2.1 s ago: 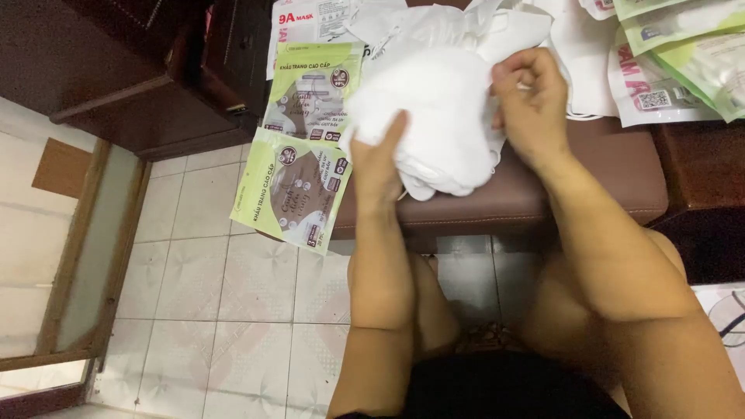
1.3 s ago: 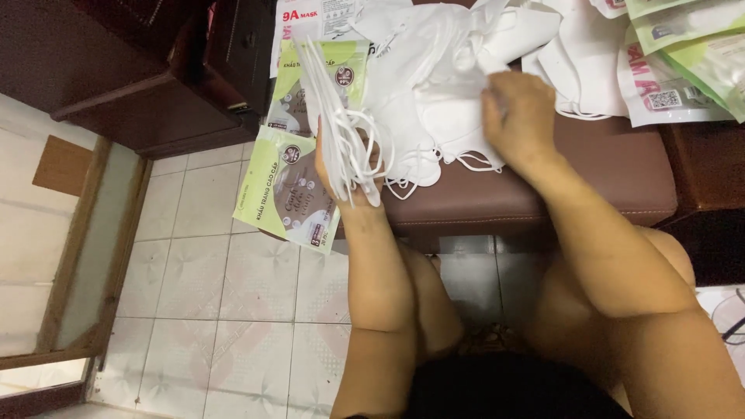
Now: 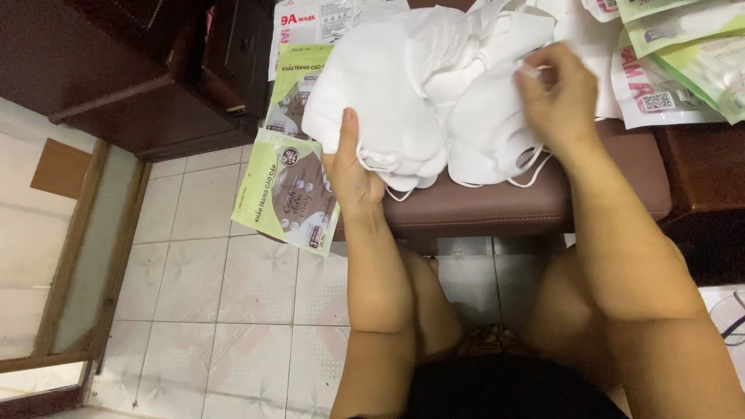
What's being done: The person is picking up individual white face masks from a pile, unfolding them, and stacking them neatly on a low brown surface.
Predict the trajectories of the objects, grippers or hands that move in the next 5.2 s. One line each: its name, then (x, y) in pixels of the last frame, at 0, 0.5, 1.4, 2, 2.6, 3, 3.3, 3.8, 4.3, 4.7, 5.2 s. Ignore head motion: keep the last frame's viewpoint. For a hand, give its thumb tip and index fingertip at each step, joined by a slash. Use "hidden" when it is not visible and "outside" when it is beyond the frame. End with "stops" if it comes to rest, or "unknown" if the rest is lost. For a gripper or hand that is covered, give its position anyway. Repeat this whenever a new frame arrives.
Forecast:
stack of white face masks: (367, 102) (409, 115) (451, 119) (387, 105) (390, 108) (390, 110) (428, 121) (394, 107) (391, 105) (420, 118) (430, 115)
white face mask: (495, 122) (482, 109) (461, 99) hidden hidden hidden hidden hidden hidden hidden hidden
white face mask: hidden hidden hidden (488, 145) (490, 144) (517, 51) (456, 106) hidden hidden hidden hidden
white face mask: hidden hidden hidden hidden hidden hidden hidden (486, 120) (515, 105) (492, 96) (443, 101)
left hand: (347, 116)/(351, 100) (399, 114)/(391, 110) (425, 123)/(423, 112) (344, 116)/(348, 108) (353, 109)/(349, 106) (358, 114)/(358, 107) (380, 111)/(399, 117) (359, 113)/(360, 102) (364, 113)/(363, 103) (399, 113)/(400, 112) (404, 114)/(403, 114)
right hand: (524, 81)/(530, 68) (516, 74)/(532, 48) (498, 82)/(521, 58) (504, 117)/(514, 93) (513, 126)/(518, 119) (553, 52)/(566, 33) (495, 92)/(503, 82) (502, 123)/(524, 90) (550, 77)/(553, 65) (523, 75)/(538, 24) (505, 78)/(518, 48)

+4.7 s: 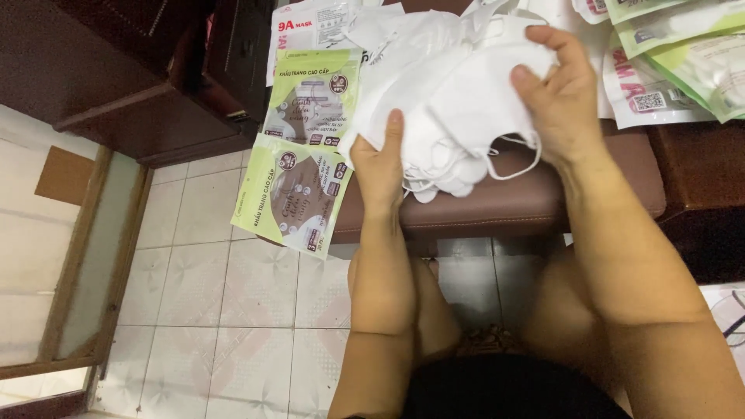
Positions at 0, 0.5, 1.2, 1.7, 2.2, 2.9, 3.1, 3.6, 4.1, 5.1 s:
stack of white face masks: (417, 122) (427, 119) (392, 110) (391, 106) (465, 170) (361, 117) (364, 113) (361, 114) (368, 115) (410, 128)
white face mask: (487, 99) (438, 105) hidden hidden hidden hidden hidden hidden hidden hidden
white face mask: hidden hidden (482, 106) (528, 91) (468, 158) hidden hidden hidden hidden hidden
white face mask: hidden hidden hidden hidden hidden hidden hidden (479, 120) (479, 117) (502, 82)
left hand: (395, 117)/(397, 116) (401, 118)/(400, 118) (365, 117)/(364, 109) (372, 117)/(367, 107) (478, 168)/(460, 141) (340, 134)/(340, 117) (344, 134)/(349, 120) (341, 140)/(348, 127) (346, 138)/(352, 126) (382, 132)/(389, 117)
right hand: (517, 79)/(531, 29) (500, 81)/(512, 52) (499, 98)/(505, 80) (563, 42)/(574, 31) (461, 131)/(469, 124) (457, 146)/(470, 109) (459, 149)/(470, 105) (490, 112)/(489, 89) (490, 127)/(498, 95) (547, 60)/(555, 46)

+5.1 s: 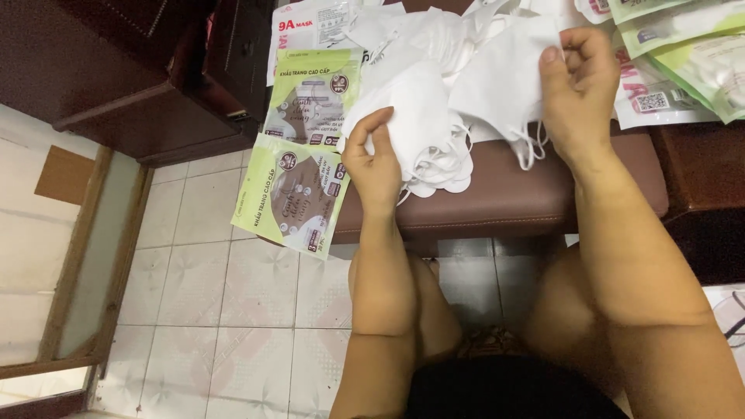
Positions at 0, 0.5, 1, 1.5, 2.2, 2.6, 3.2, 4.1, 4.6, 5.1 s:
stack of white face masks: (410, 126) (443, 131) (384, 115) (388, 115) (384, 114) (398, 117) (398, 115) (399, 113) (455, 166) (440, 142)
white face mask: (503, 79) (452, 111) hidden hidden hidden hidden hidden hidden hidden hidden
white face mask: hidden hidden (466, 115) (471, 112) (515, 129) (507, 57) hidden hidden hidden hidden
white face mask: hidden hidden hidden hidden hidden hidden (474, 87) (529, 58) (493, 171) hidden
left hand: (382, 130)/(389, 114) (415, 116)/(414, 115) (353, 122)/(309, 100) (364, 130)/(367, 115) (359, 129)/(362, 115) (374, 123)/(374, 106) (373, 119)/(368, 106) (375, 119)/(372, 108) (437, 135)/(441, 130) (406, 127)/(399, 117)
right hand: (548, 57)/(556, 42) (484, 101)/(486, 94) (462, 154)/(478, 84) (463, 140)/(472, 85) (536, 106)/(532, 77) (543, 68)/(550, 29) (517, 97)/(506, 86) (579, 41)/(584, 21) (475, 135)/(482, 125) (519, 84)/(512, 73)

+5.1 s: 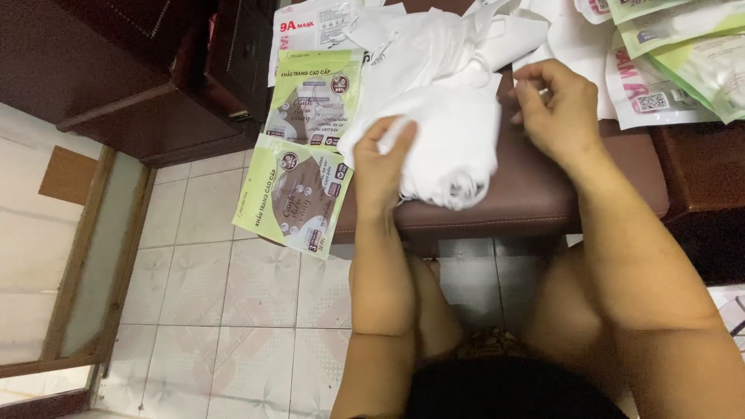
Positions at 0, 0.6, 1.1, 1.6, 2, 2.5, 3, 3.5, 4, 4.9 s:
stack of white face masks: (445, 145) (418, 133) (417, 128) (419, 133) (463, 187) (443, 146) (442, 147) (442, 151) (425, 142) (505, 131)
white face mask: hidden (482, 87) (519, 74) (519, 110) (471, 182) hidden hidden hidden hidden hidden
white face mask: hidden hidden hidden hidden (540, 88) (540, 88) (529, 87) (508, 137) hidden hidden
left hand: (411, 130)/(404, 120) (382, 124)/(375, 114) (383, 124)/(376, 112) (398, 127)/(391, 111) (444, 138)/(461, 143) (405, 132)/(392, 98) (407, 130)/(411, 117) (414, 124)/(417, 119) (397, 127)/(369, 93) (493, 164)/(464, 101)
right hand: (525, 90)/(518, 78) (489, 106)/(488, 98) (560, 48)/(560, 36) (560, 48)/(555, 42) (458, 139)/(462, 139) (555, 85)/(592, 33) (557, 77)/(569, 51) (531, 103)/(523, 90) (506, 131)/(472, 89) (533, 165)/(523, 93)

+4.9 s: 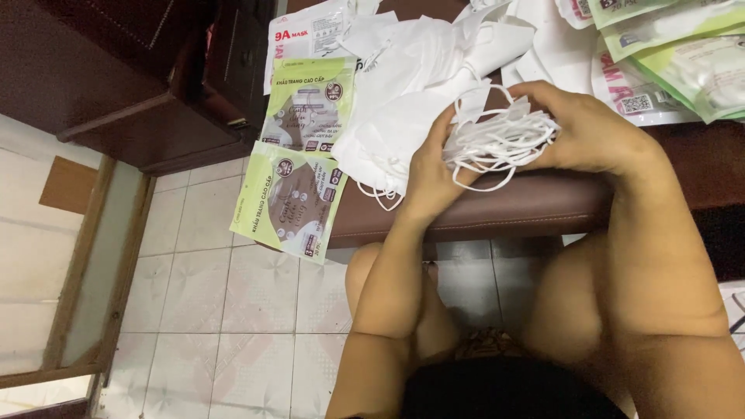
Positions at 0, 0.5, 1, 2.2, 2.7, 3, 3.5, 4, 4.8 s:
stack of white face masks: (495, 134) (486, 109) (469, 101) (460, 135) (433, 149) stops
left hand: (484, 166)/(454, 106) (492, 133)/(466, 96) (497, 133)/(427, 67) (462, 145)/(391, 86) (408, 130)/(412, 118) (408, 131)/(413, 123) (413, 128)/(425, 121) stops
right hand: (523, 167)/(511, 97) (500, 130)/(509, 70) (487, 138)/(492, 66) (472, 166)/(467, 91) (481, 144)/(466, 93) (470, 145)/(461, 108) (467, 145)/(463, 129) (464, 155)/(459, 134) (458, 159)/(454, 135)

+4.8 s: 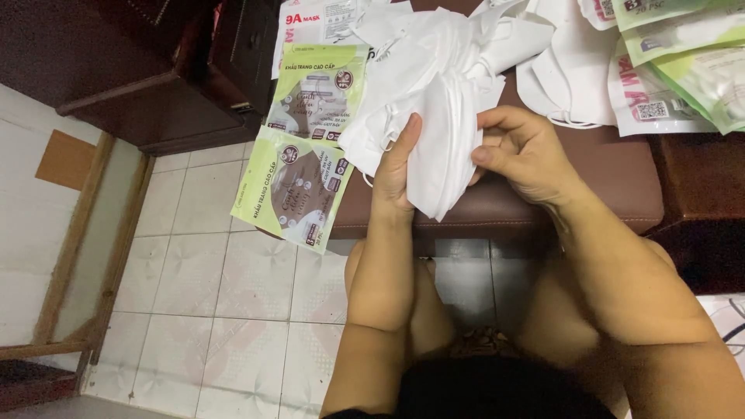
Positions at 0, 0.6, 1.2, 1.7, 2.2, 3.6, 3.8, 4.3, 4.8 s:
stack of white face masks: (442, 147) (445, 145) (446, 144) (443, 145) (447, 143) (450, 142) (452, 142) (452, 140) (558, 48)
left hand: (424, 117)/(441, 109) (423, 118)/(437, 110) (419, 123)/(431, 111) (422, 118)/(436, 108) (420, 121)/(432, 110) (425, 123)/(434, 110) (425, 123)/(433, 111) (434, 122)/(429, 105) (352, 114)/(344, 108)
right hand: (471, 154)/(468, 128) (480, 136)/(474, 111) (479, 141)/(472, 122) (479, 139)/(470, 116) (468, 162)/(467, 123) (470, 141)/(477, 89) (485, 134)/(483, 89) (474, 154)/(489, 71) (571, 68)/(593, 25)

